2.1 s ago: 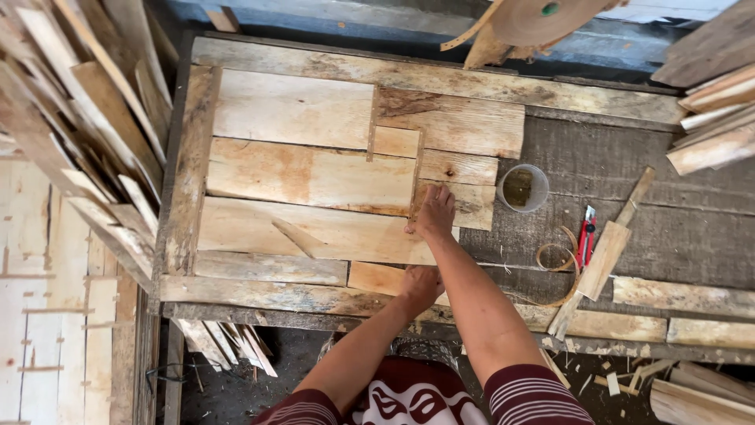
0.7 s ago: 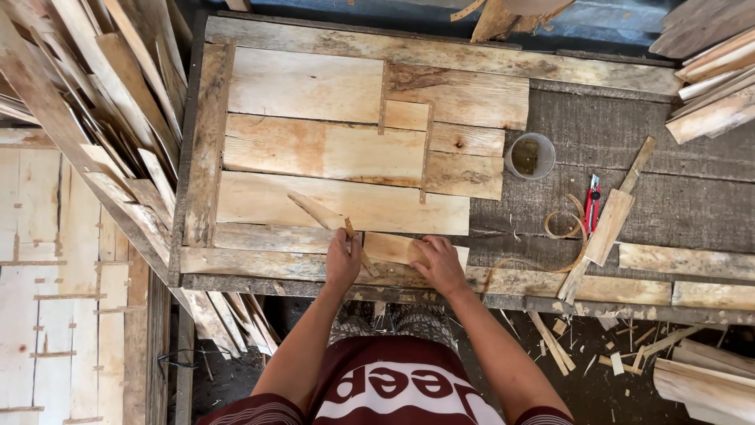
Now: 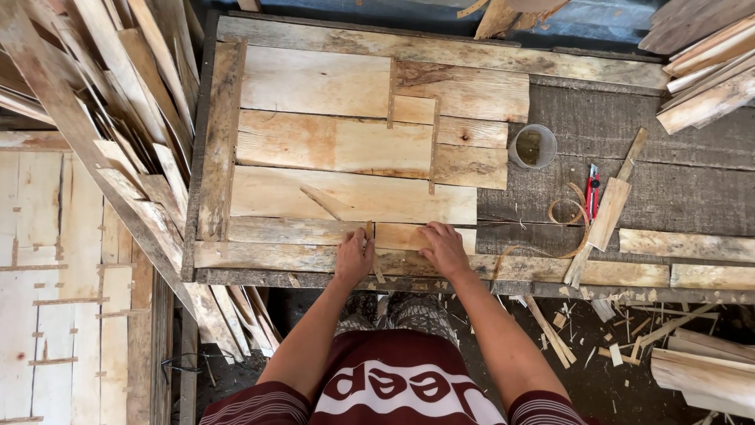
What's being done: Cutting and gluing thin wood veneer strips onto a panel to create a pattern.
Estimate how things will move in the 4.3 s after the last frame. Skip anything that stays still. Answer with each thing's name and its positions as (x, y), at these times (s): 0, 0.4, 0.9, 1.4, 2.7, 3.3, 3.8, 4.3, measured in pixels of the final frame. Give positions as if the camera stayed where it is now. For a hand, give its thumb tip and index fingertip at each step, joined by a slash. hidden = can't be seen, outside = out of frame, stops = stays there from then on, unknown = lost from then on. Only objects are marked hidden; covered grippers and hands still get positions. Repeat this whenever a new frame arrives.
brown paper tape strip: (373, 251) (372, 247) (373, 254) (375, 258) (377, 253) (376, 235) (359, 230) (338, 224)
left hand: (372, 241)/(365, 239) (369, 236)/(366, 234) (371, 242)/(369, 233) (376, 246)/(374, 228) (375, 241)/(368, 235) (378, 239)/(375, 239) (359, 237)/(355, 234) (337, 236)/(332, 233)
right hand: (420, 255)/(420, 229) (420, 254)/(420, 228) (417, 253)/(417, 227) (418, 254)/(419, 231) (471, 238)/(480, 226) (459, 239)/(468, 227) (408, 246)/(407, 241) (398, 243)/(399, 238)

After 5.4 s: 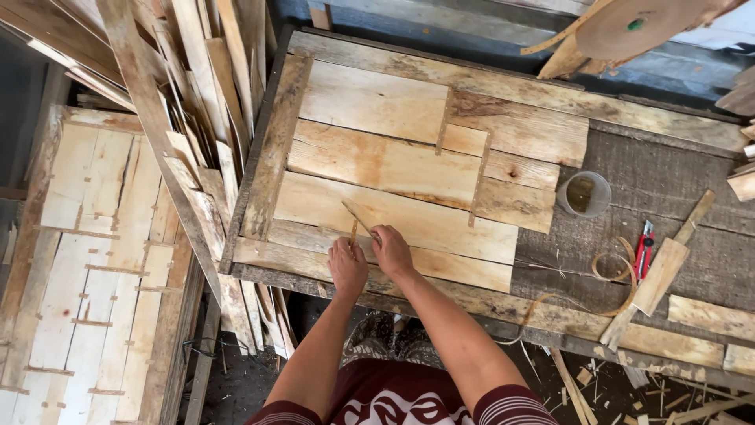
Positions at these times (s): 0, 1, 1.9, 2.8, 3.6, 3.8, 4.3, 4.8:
clear plastic cup of liquid: (584, 194) (584, 194) (589, 205) (466, 183) (466, 173) stops
brown paper tape strip: (359, 220) (414, 222) (478, 230) (441, 200) (457, 192) (458, 188) (454, 191) (453, 196)
left hand: (356, 244)/(351, 243) (411, 229)/(409, 234) (476, 235)/(471, 241) (432, 207)/(430, 214) (445, 203)/(438, 218) (445, 201)/(438, 215) (444, 204)/(438, 214) (435, 212)/(425, 224)
right hand: (371, 241)/(372, 231) (418, 247)/(413, 243) (573, 223)/(583, 225) (470, 199)/(472, 193) (463, 189)/(470, 190) (465, 188)/(486, 175) (450, 192)/(480, 187) (477, 178)/(486, 183)

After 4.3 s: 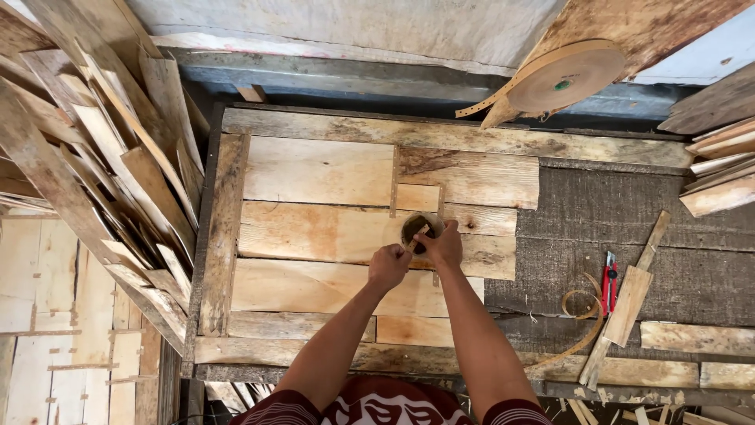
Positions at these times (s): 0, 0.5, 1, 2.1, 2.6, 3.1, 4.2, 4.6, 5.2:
brown paper tape strip: (416, 238) (416, 245) (412, 247) (341, 205) (330, 164) stops
left hand: (408, 252)/(404, 262) (400, 262)/(392, 275) (396, 261)/(391, 274) (335, 224)/(338, 233) (328, 181)/(332, 189) stops
right hand: (414, 236)/(443, 225) (438, 220)/(448, 221) (443, 229)/(442, 224) (345, 182)/(349, 181) (329, 141)/(333, 141) (331, 138)/(334, 137) (330, 137)/(338, 135) (329, 144)/(339, 137) (327, 153)/(340, 137)

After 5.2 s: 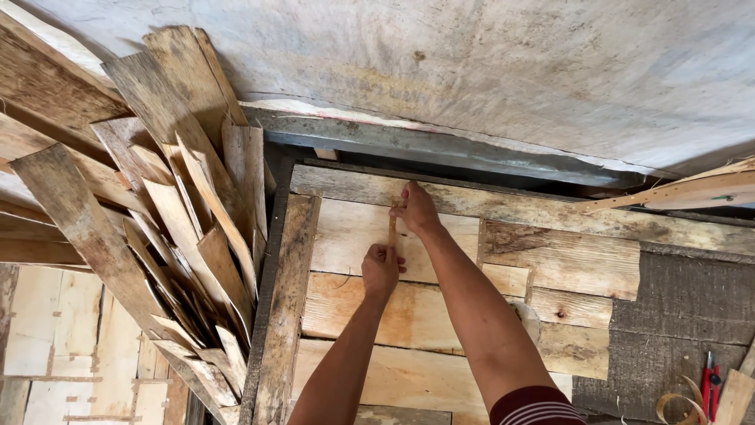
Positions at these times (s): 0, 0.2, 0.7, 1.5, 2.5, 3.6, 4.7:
brown paper tape strip: (393, 228) (396, 229) (412, 252) (388, 234) (367, 272) (368, 275) (373, 281)
left hand: (393, 244)/(394, 252) (401, 245)/(399, 253) (417, 260)/(412, 264) (385, 253)/(386, 259) (364, 290)/(365, 293) (366, 291)/(367, 295) (372, 289)/(374, 297)
right hand: (389, 213)/(405, 197) (389, 214)/(405, 195) (387, 211)/(402, 191) (390, 201)/(405, 197) (391, 303)/(394, 295) (386, 281)/(389, 254) (394, 285)/(373, 267)

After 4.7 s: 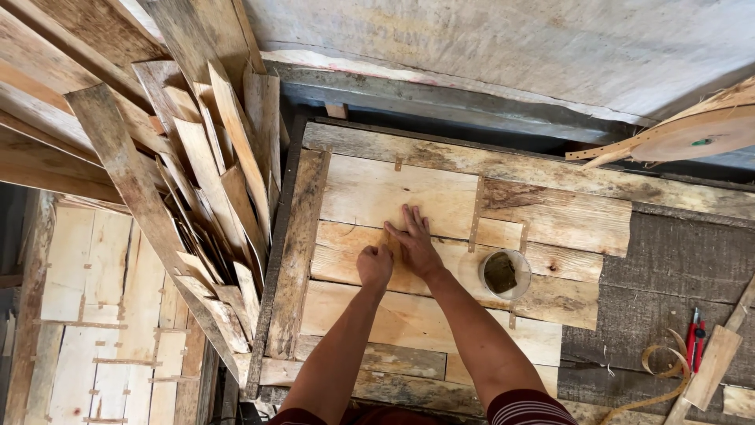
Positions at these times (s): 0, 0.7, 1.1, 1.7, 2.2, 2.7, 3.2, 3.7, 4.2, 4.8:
left hand: (383, 246)/(384, 254) (384, 244)/(387, 255) (384, 243)/(386, 254) (384, 239)/(385, 254) (383, 243)/(386, 254) (383, 243)/(385, 252) (386, 244)/(383, 252) (406, 254)/(398, 248) (396, 263)/(389, 251) (395, 266)/(389, 252)
right hand: (404, 243)/(385, 223) (404, 244)/(384, 222) (399, 245)/(382, 227) (396, 246)/(381, 232) (399, 230)/(396, 209) (387, 224)/(399, 205) (381, 233)/(396, 202) (384, 232)/(403, 198) stops

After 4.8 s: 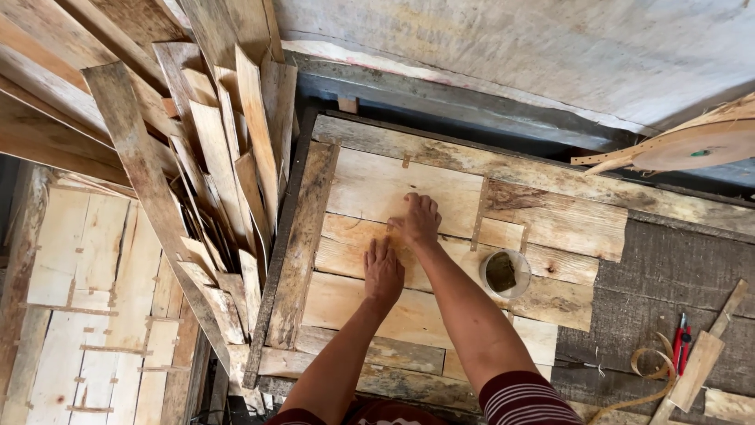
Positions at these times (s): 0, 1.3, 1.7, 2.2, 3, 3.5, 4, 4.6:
brown paper tape strip: hidden (387, 288) (386, 294) (386, 293) (390, 297) (388, 301) (387, 301) (403, 303)
left hand: (397, 264)/(392, 250) (379, 290)/(379, 281) (378, 296)/(376, 291) (379, 295)/(377, 288) (380, 303)/(378, 296) (377, 306)/(376, 301) (378, 304)/(376, 302) (397, 308)/(394, 306)
right hand: (388, 224)/(405, 199) (400, 311)/(403, 285) (400, 307)/(404, 283) (401, 297)/(404, 269) (396, 294)/(406, 263) (395, 292)/(406, 262) (398, 292)/(406, 260) (424, 325)/(429, 302)

